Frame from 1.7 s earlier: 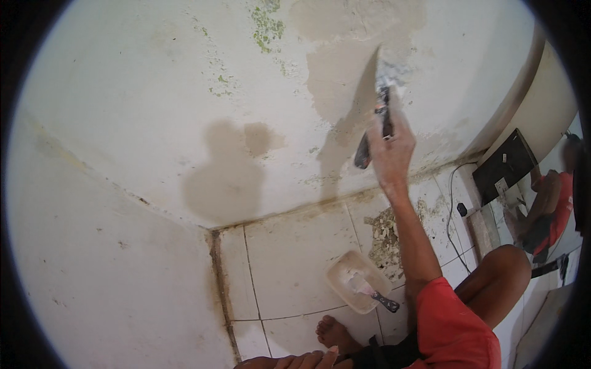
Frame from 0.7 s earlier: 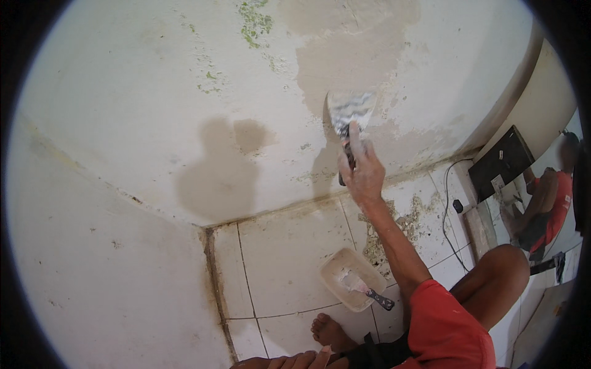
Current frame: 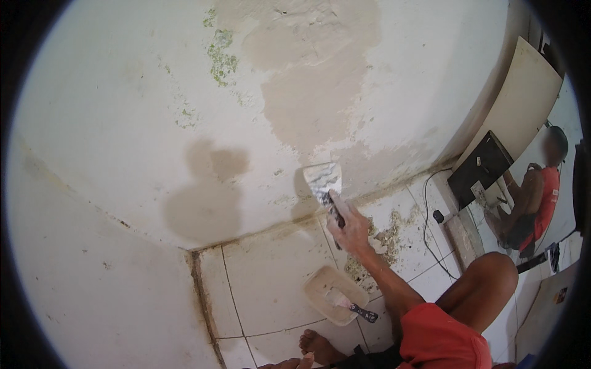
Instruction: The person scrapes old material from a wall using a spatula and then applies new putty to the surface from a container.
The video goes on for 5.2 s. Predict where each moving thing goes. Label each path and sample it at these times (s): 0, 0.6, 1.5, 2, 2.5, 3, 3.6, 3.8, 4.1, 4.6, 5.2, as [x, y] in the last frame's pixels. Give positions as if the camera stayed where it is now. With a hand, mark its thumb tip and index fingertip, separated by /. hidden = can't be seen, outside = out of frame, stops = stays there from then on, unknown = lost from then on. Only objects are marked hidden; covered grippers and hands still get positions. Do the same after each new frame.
wide putty knife with black and orange handle: [328, 196] [392, 84] [416, 128] [376, 87] [415, 107] [382, 152] [380, 148] [396, 163] [376, 129] [390, 121] [375, 129]
left hand: outside/[309, 350] [277, 368]/[264, 343] [266, 368]/[253, 345] outside/[252, 347] outside/[253, 346] outside/[253, 347] [263, 365]/[250, 344] [261, 367]/[249, 347] [263, 360]/[249, 342] [261, 367]/[248, 348] outside/[243, 351]
right hand: [333, 212]/[339, 184] [414, 97]/[393, 80] [421, 145]/[421, 117] [378, 116]/[380, 82] [410, 131]/[417, 101] [388, 167]/[384, 145] [387, 165]/[387, 139] [402, 175]/[405, 151] [400, 139]/[385, 127] [413, 132]/[402, 118] [380, 152]/[380, 128]

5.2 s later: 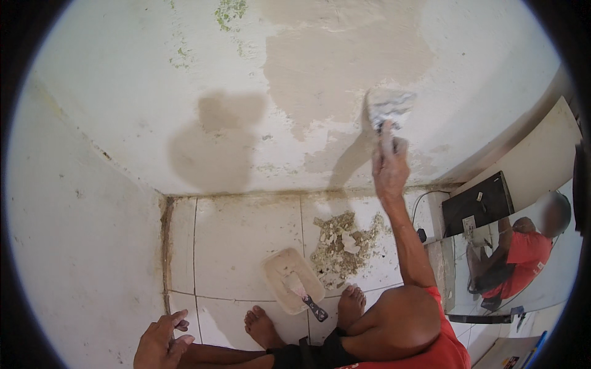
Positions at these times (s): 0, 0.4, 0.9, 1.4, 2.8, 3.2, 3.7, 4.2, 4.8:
wide putty knife with black and orange handle: [386, 125] [414, 159] [369, 201] [335, 239] [313, 264] [323, 249] [330, 258] [325, 264] [329, 243]
narrow putty knife with black handle: [305, 297] [305, 297] [305, 297] [305, 297] [295, 298] [285, 305] [282, 304] [284, 302] [278, 302]
left hand: [188, 336]/[183, 314] [193, 339]/[186, 316] [234, 336]/[222, 313] [308, 312]/[299, 310] [290, 318]/[294, 313] [279, 325]/[281, 319] [275, 327]/[279, 321] [276, 327]/[280, 319] [274, 328]/[275, 317]
right hand: [384, 150]/[392, 125] [411, 177]/[413, 157] [371, 219]/[369, 202] [350, 248]/[337, 248] [331, 271]/[323, 259] [338, 259]/[331, 247] [340, 264]/[332, 254] [340, 263]/[331, 254] [344, 251]/[337, 254]

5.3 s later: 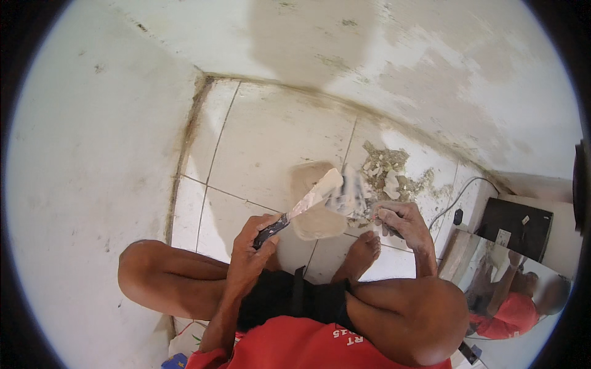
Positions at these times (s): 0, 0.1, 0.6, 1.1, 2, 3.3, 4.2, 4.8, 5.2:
wide putty knife with black and orange handle: [362, 205] [360, 207] [404, 180] [403, 107] [461, 36] [417, 16] [548, 104] [481, 4] hidden
narrow putty knife with black handle: [295, 211] [299, 216] [292, 217] [304, 222] [301, 228] stops
left hand: [275, 239]/[277, 219] [276, 242]/[278, 220] [273, 241]/[277, 222] [291, 238]/[280, 224] [205, 278]/[190, 233] [202, 261]/[197, 220] [201, 262]/[195, 222] [196, 260]/[190, 220] [197, 258]/[192, 217]
right hand: [379, 208]/[373, 213] [377, 213]/[372, 220] [411, 205]/[407, 203] [419, 135]/[423, 109] [488, 69]/[497, 54] [454, 41]/[458, 26] [556, 132]/[562, 128] [516, 35]/[515, 22] unknown

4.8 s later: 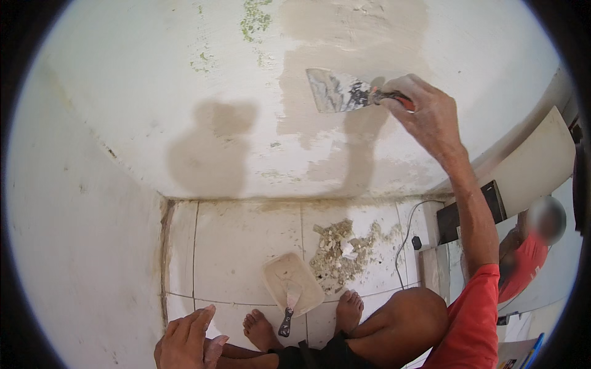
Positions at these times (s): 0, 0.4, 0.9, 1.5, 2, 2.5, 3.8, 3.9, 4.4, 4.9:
wide putty knife with black and orange handle: [358, 94] [423, 85] [484, 95] [464, 96] [487, 79] [492, 107] [328, 262] [327, 264] stops
narrow putty knife with black handle: [290, 308] [290, 308] [290, 308] [290, 308] [290, 308] [290, 308] [290, 306] [286, 306] [278, 292] [281, 291]
left hand: [221, 340]/[210, 310] [222, 338]/[211, 308] [222, 332]/[213, 303] [219, 326]/[208, 300] [220, 318]/[209, 292] [224, 319]/[213, 294] [296, 321]/[285, 315] [292, 320]/[280, 312] [284, 309]/[275, 298] [286, 306]/[276, 295]
right hand: [387, 101]/[385, 89] [450, 95]/[449, 85] [499, 110]/[499, 104] [484, 104]/[485, 99] [505, 88]/[508, 88] [492, 124]/[494, 116] [341, 274]/[336, 269] [341, 275]/[335, 269] [338, 277]/[334, 270] [338, 279]/[334, 274]

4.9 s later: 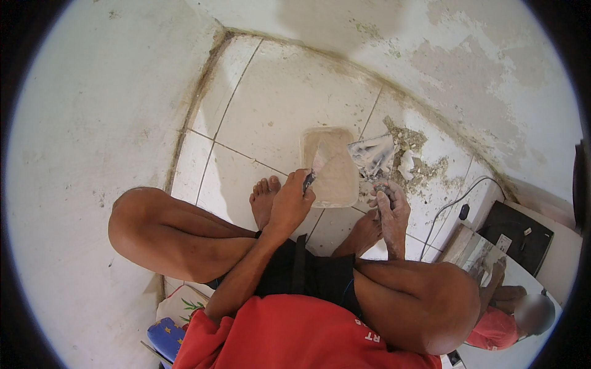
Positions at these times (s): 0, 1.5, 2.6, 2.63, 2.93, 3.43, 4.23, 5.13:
wide putty knife with black and orange handle: [377, 172] [377, 173] [380, 174] [380, 174] [374, 175] [372, 174] [380, 176] [391, 185]
narrow putty knife with black handle: [314, 170] [303, 166] [327, 176] [327, 175] [326, 175] [325, 162] [314, 178] [303, 177]
left hand: [310, 191]/[306, 172] [298, 189]/[292, 171] [326, 192]/[319, 182] [326, 193]/[319, 183] [328, 192]/[321, 182] [328, 177]/[320, 167] [294, 203]/[291, 185] [274, 197]/[278, 182]
right hand: [380, 192]/[380, 183] [379, 195]/[380, 185] [380, 193]/[381, 185] [381, 193]/[381, 185] [377, 194]/[377, 185] [377, 192]/[377, 184] [386, 197]/[388, 187] [392, 204]/[394, 189]

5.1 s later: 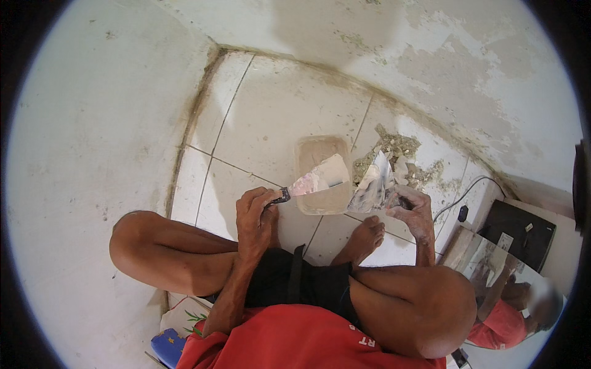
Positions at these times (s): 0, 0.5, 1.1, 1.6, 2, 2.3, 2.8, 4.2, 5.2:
wide putty knife with black and orange handle: [385, 192] [374, 197] [388, 122] [355, 75] [358, 72] [364, 81] [368, 32] hidden hidden
narrow putty knife with black handle: [297, 188] [302, 214] [307, 196] [297, 202] [297, 202] [297, 202] [297, 202] hidden hidden
left hand: [271, 209]/[274, 194] [274, 226]/[288, 215] [299, 208]/[285, 194] [138, 251]/[115, 201] [202, 253]/[183, 196] [220, 248]/[202, 190] [232, 268]/[230, 227] unknown
right hand: [386, 211]/[388, 196] [385, 213]/[379, 196] [395, 144]/[397, 124] [361, 93]/[363, 82] [366, 94]/[367, 84] [373, 104]/[376, 95] [393, 55]/[394, 36] unknown

